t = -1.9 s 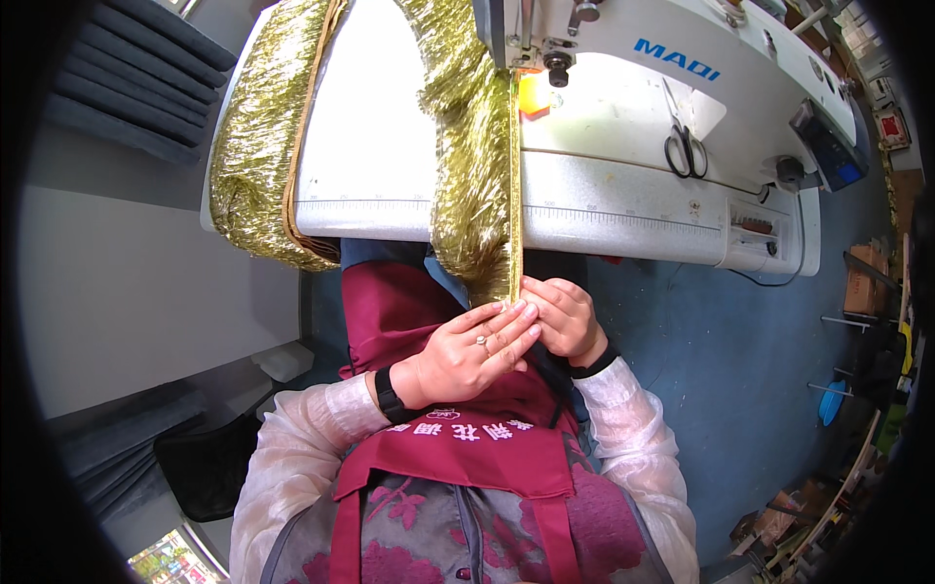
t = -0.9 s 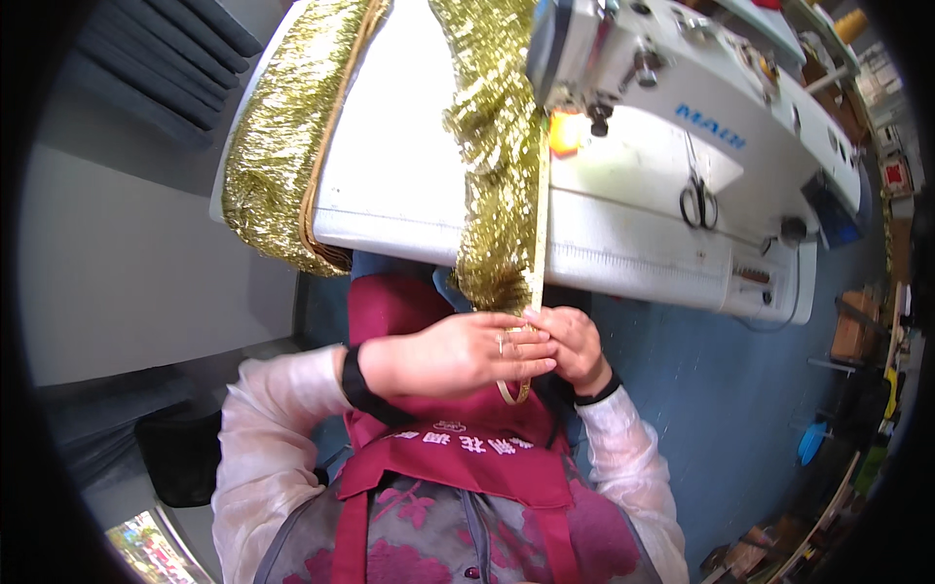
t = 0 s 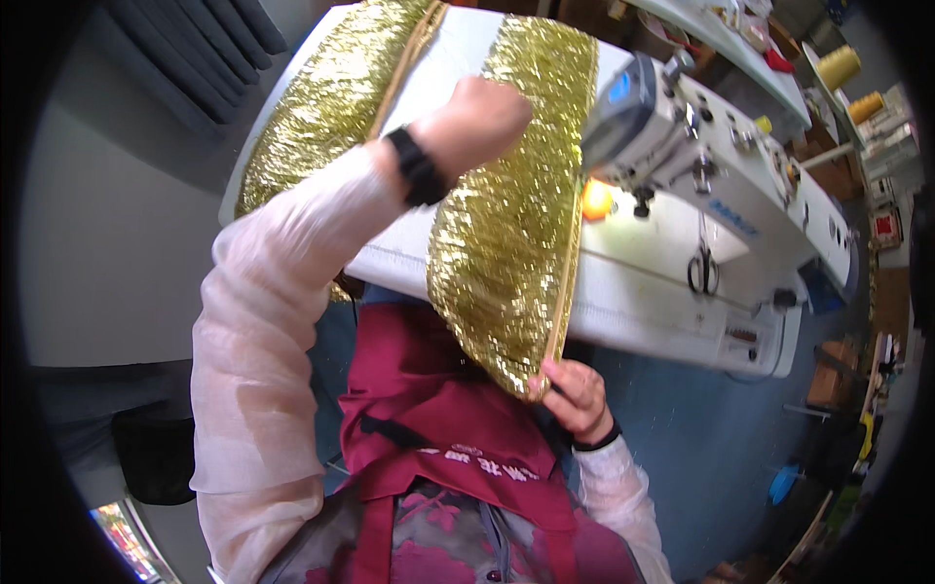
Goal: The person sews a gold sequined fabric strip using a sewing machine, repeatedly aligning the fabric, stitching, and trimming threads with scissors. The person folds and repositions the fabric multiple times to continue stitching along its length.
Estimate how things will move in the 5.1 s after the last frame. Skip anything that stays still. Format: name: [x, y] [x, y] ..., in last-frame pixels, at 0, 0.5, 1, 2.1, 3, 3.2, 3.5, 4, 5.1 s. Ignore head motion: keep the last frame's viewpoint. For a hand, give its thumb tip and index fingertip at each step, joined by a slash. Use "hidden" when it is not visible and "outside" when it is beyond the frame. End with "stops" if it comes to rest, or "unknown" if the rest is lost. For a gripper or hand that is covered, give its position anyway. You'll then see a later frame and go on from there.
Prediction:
gold tinsel fringe fabric strip: [519, 204] [515, 212] [515, 232] [517, 227] [519, 225] [518, 225] [520, 223] [523, 217] [515, 207]
left hand: [499, 133]/[498, 131] [531, 386]/[563, 358] [529, 417]/[553, 389] unknown
right hand: [539, 387]/[534, 382] [538, 393]/[538, 385] [540, 389]/[540, 376] [545, 380]/[546, 365] [547, 376]/[548, 360] [548, 375]/[548, 358] [548, 373]/[548, 357] [549, 363]/[550, 347] [562, 315]/[560, 307]

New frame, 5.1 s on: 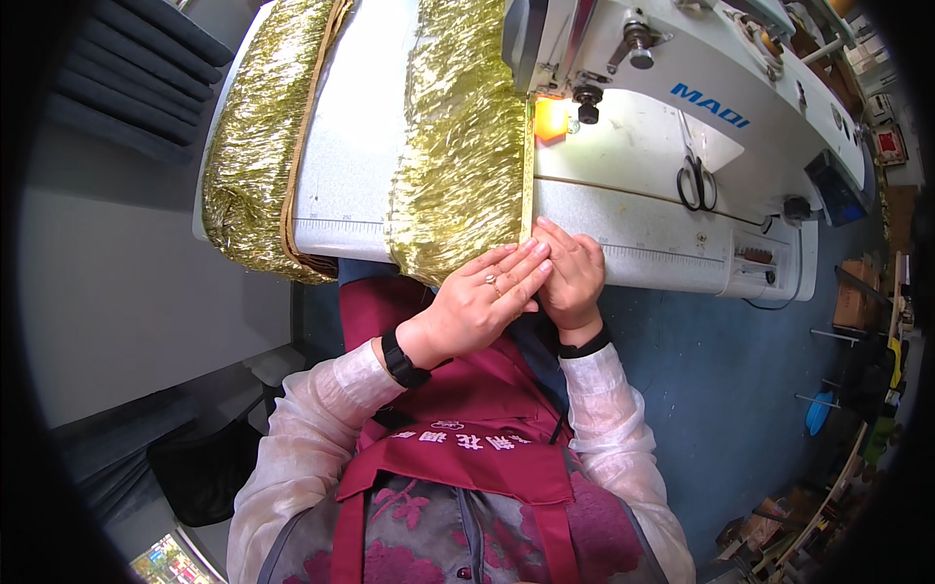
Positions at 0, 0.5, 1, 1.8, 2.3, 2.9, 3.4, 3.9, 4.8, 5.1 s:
gold tinsel fringe fabric strip: [460, 146] [460, 98] [455, 90] [456, 79] [455, 70] [456, 81] [454, 78] [456, 75] [458, 65] [457, 66]
right hand: [536, 255]/[533, 246] [535, 238]/[538, 214] [551, 217]/[553, 180] [551, 194]/[538, 163] [532, 189]/[534, 160] [536, 206]/[534, 182] [540, 204]/[533, 185] [536, 192]/[534, 167] [534, 159]/[533, 144] [532, 171]/[530, 155]

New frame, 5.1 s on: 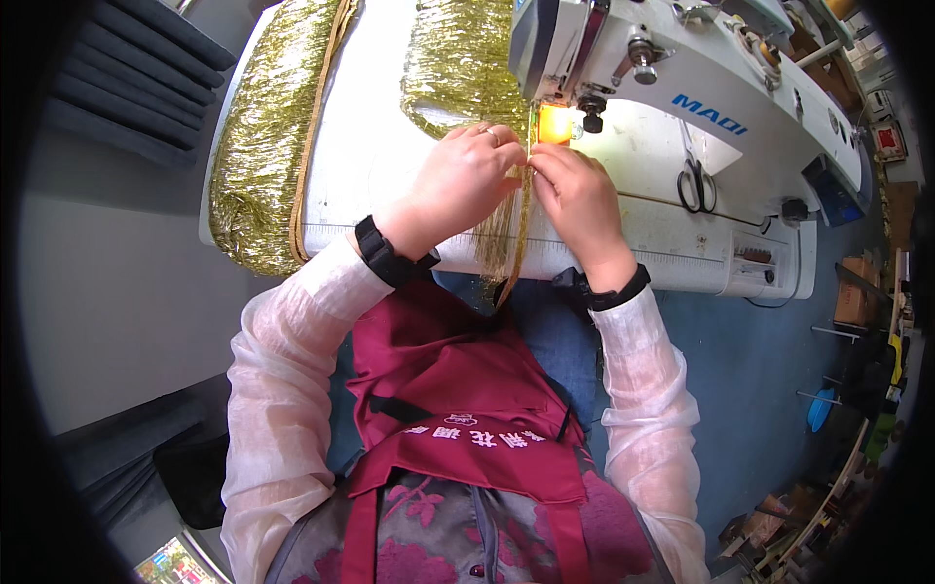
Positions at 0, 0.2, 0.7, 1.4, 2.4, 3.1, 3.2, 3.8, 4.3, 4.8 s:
gold tinsel fringe fabric strip: [463, 73] [462, 71] [463, 72] [462, 70] [464, 58] [464, 42] [465, 31] [468, 20] [433, 52] [399, 105]
left hand: [510, 182]/[522, 161] [498, 173]/[524, 155] [488, 170]/[518, 150] [498, 168]/[520, 146] [490, 147]/[526, 125] [487, 107]/[518, 94] [487, 81]/[516, 72] [537, 90]/[542, 86] [452, 141]/[451, 138] [450, 242]/[451, 233]
right hand: [537, 176]/[535, 161] [546, 186]/[545, 169] [539, 204]/[533, 189] [542, 206]/[538, 185] [545, 198]/[539, 181] [543, 199]/[540, 182] [543, 199]/[539, 182] [544, 198]/[538, 179] [551, 245]/[533, 226] [688, 188]/[702, 191]

